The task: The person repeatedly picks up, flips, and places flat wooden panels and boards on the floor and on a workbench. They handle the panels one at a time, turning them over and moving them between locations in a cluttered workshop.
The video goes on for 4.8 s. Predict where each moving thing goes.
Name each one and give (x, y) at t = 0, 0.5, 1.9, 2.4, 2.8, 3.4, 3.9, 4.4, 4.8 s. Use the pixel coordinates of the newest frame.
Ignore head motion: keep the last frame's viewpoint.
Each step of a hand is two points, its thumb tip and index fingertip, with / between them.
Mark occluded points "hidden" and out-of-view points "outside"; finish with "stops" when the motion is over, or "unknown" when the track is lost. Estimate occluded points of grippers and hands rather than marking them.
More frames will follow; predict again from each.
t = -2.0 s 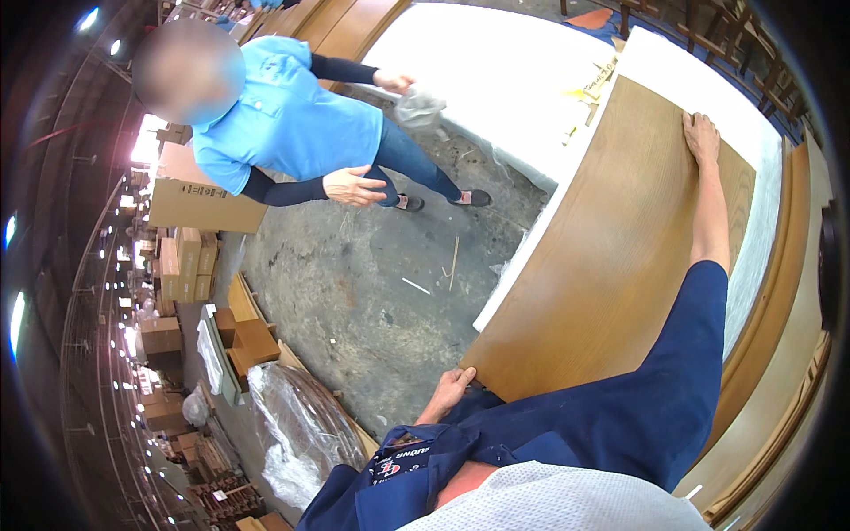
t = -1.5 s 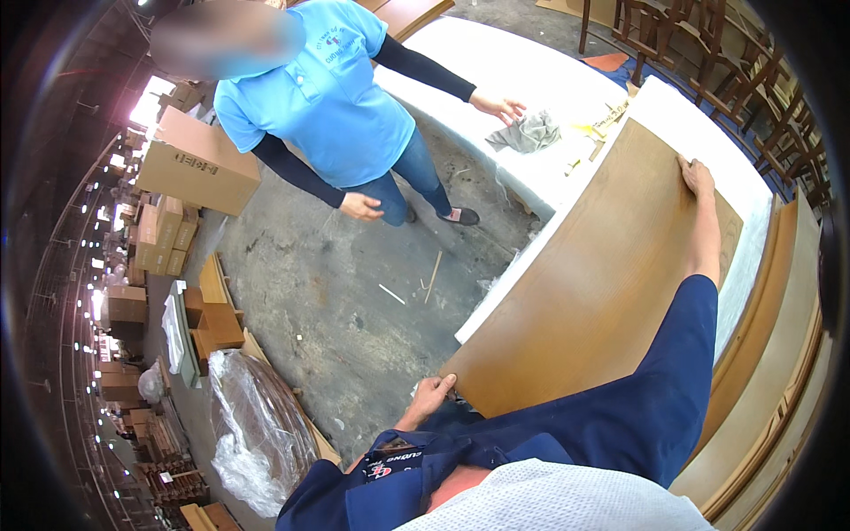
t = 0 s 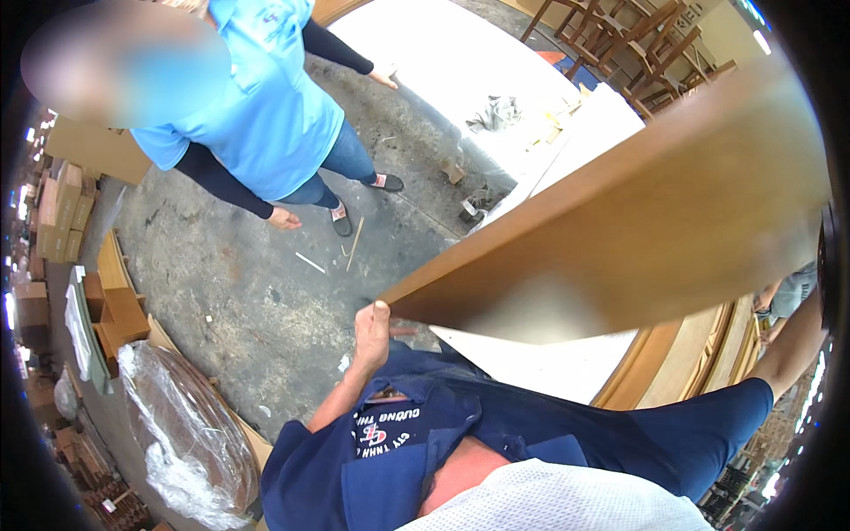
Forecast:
brown wooden panel: (637, 232) (572, 214) (404, 43) (405, 46) (398, 40) stops
left hand: (379, 303)/(406, 298) (360, 229)/(382, 246) (354, 96)/(347, 113) (372, 90)/(369, 101) (360, 79)/(363, 90) (318, 139)/(319, 146) (333, 130)/(332, 135) (324, 146)/(326, 151) (329, 143)/(328, 147)

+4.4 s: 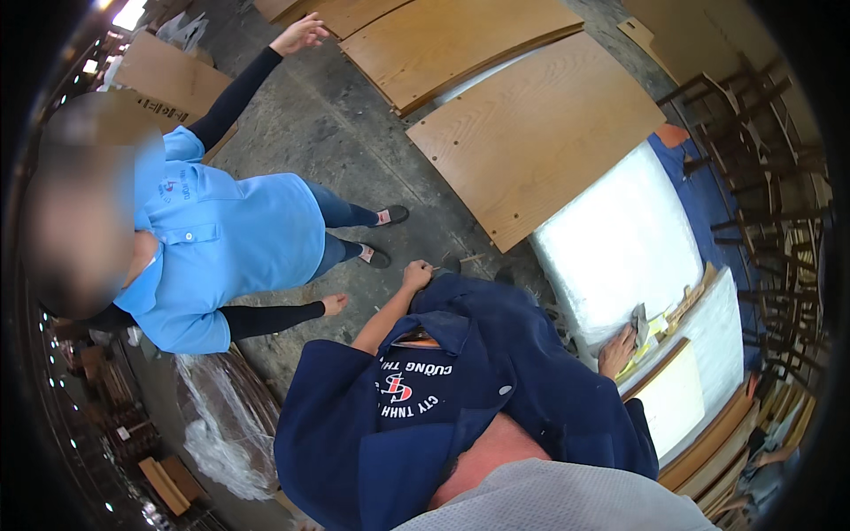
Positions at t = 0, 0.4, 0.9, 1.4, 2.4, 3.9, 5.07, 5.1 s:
white board with red writing: (668, 398) (668, 398) (668, 398) (578, 446) (607, 451) (610, 527) (403, 491) (394, 487)
left hand: (430, 268)/(431, 270) (436, 265)/(435, 264) (396, 222)/(409, 212) (512, 373)/(511, 371) (520, 470)/(518, 458) (548, 476)/(548, 470) (471, 456)/(475, 450) (455, 454)/(460, 447)
right hand: (618, 338)/(631, 325) (626, 343)/(641, 331) (546, 422)/(555, 425) (528, 514)/(529, 524) (567, 508)/(564, 514) outside (343, 432)/(338, 414) (334, 426)/(329, 408)

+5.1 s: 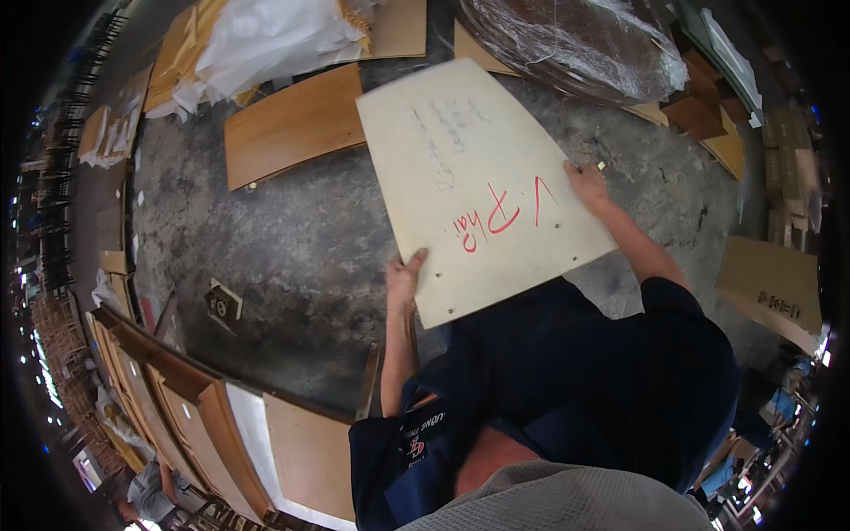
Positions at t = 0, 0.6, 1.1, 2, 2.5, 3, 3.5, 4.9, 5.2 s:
white board with red writing: (473, 190) (482, 130) (468, 118) (406, 122) stops
brown wooden panel: (309, 458) (309, 458) (309, 458) (309, 458) (323, 505) outside outside outside outside
left hand: (424, 254)/(420, 253) (495, 172)/(490, 178) (520, 152)/(519, 161) (439, 373)/(441, 365) (370, 415)/(373, 398) (383, 470)/(385, 451) (374, 503)/(379, 497) (424, 529)/(422, 512) (455, 522)/(461, 506)
right hand: (563, 161)/(575, 171) (518, 98)/(526, 103) (567, 160)/(564, 156) (420, 226)/(428, 223) (258, 364)/(265, 355) (260, 439)/(256, 428) outside/(301, 526) outside outside/(347, 528)

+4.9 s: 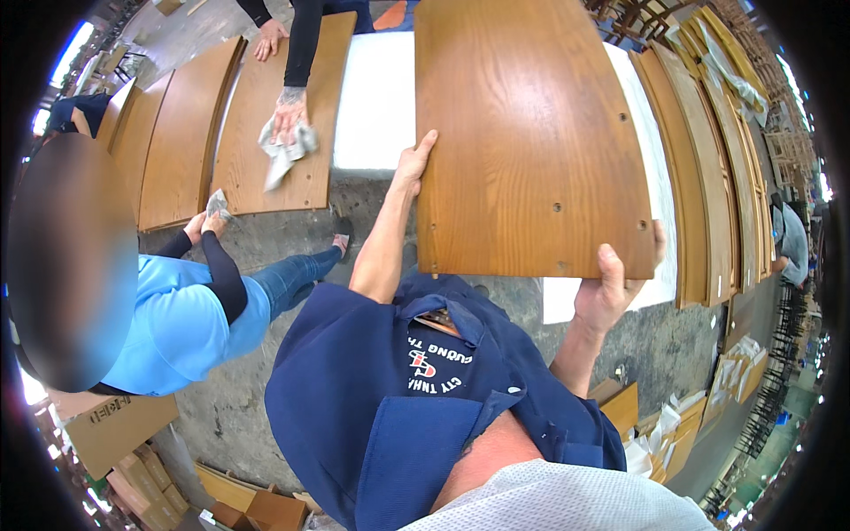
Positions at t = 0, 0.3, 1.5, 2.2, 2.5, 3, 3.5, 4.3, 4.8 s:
brown wooden panel: (525, 139) (454, 121) (432, 112) (423, 120) (423, 124) (423, 124) (423, 124) hidden hidden
left hand: (434, 133)/(438, 146) (383, 134)/(378, 148) (349, 167)/(328, 169) (327, 173)/(320, 184) (345, 252)/(332, 251) (583, 332)/(575, 324) (647, 359)/(643, 351) (708, 353)/(706, 348) (684, 318)/(679, 316)
right hand: (608, 250)/(654, 220) (545, 202)/(574, 184) (475, 216)/(473, 208) (457, 226)/(452, 226) (501, 326)/(507, 320) (538, 445)/(538, 439) (568, 420)/(563, 418) (632, 418)/(630, 417) (652, 424)/(648, 422)

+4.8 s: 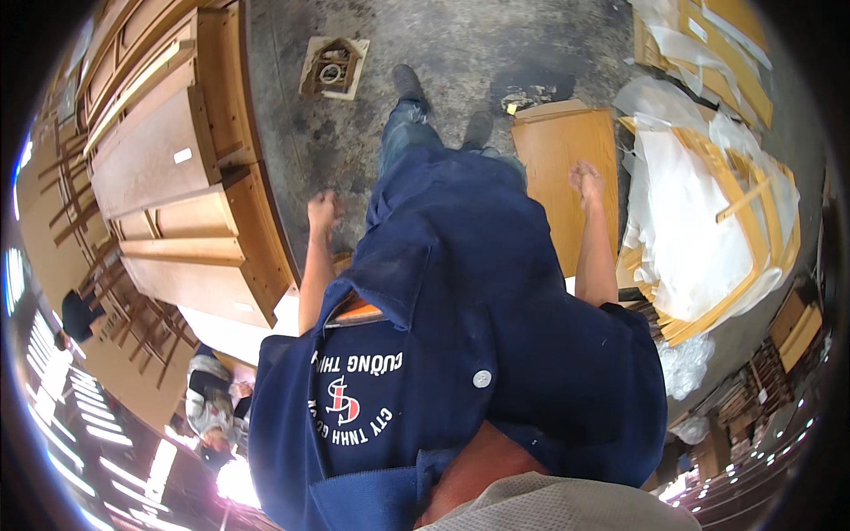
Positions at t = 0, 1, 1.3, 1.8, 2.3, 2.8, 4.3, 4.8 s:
left hand: (333, 194)/(336, 195) (301, 72)/(306, 77) (300, 67)/(303, 72) outside/(346, 5) outside outside outside outside
right hand: (580, 163)/(577, 161) (525, 131)/(521, 134) (519, 93)/(515, 93) (514, 160)/(509, 159) (558, 31)/(553, 32) outside unknown

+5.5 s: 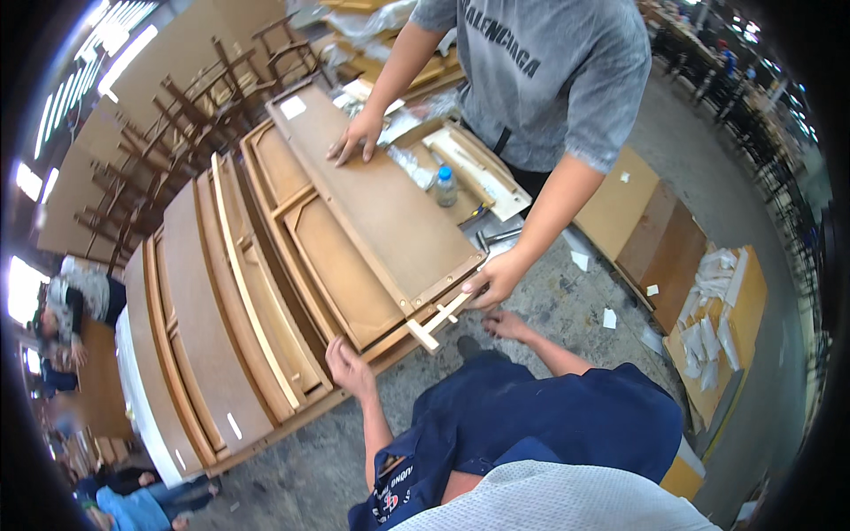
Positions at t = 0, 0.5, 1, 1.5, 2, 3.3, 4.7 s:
left hand: (343, 348)/(341, 340) (356, 394)/(354, 386) (372, 417)/(368, 409) (379, 437)/(372, 431) (369, 518)/(361, 513) outside outside
right hand: (485, 325)/(483, 326) (479, 368)/(482, 365) (473, 365)/(478, 367) (432, 387)/(433, 387) (229, 471)/(224, 483) outside outside

